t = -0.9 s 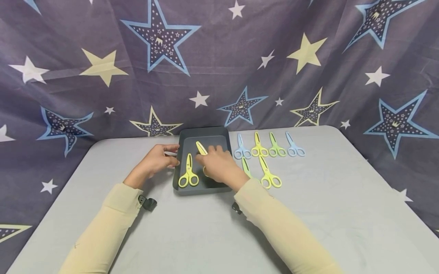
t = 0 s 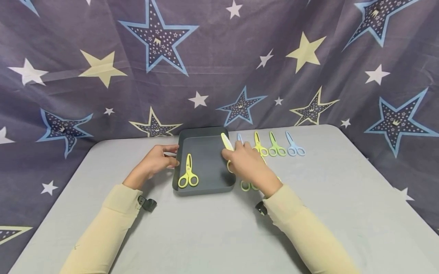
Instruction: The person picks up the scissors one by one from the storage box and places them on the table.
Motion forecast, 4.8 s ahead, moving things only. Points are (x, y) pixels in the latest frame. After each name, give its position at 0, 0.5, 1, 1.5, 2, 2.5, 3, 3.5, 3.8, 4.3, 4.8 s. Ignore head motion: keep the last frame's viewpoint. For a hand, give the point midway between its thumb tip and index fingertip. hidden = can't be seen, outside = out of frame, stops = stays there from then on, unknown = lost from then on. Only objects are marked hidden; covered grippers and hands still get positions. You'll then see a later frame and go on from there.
yellow scissors: (232, 151) (260, 151) (280, 157) (286, 168) (286, 170) stops
right hand: (225, 161) (249, 160) (267, 164) (275, 173) (277, 176) (279, 178) (269, 168) (243, 162) (222, 161) (197, 166) (187, 176)

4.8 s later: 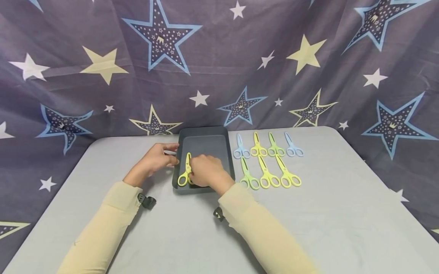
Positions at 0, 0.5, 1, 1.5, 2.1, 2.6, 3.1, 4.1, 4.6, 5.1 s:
yellow scissors: (188, 170) (187, 170) (198, 166) (199, 166) (200, 167) (200, 167) (201, 165) (220, 151) (247, 147) (276, 152)
right hand: (188, 174) (182, 176) (195, 171) (190, 170) (191, 172) (190, 174) (189, 170) (212, 160) (237, 155) (265, 159)

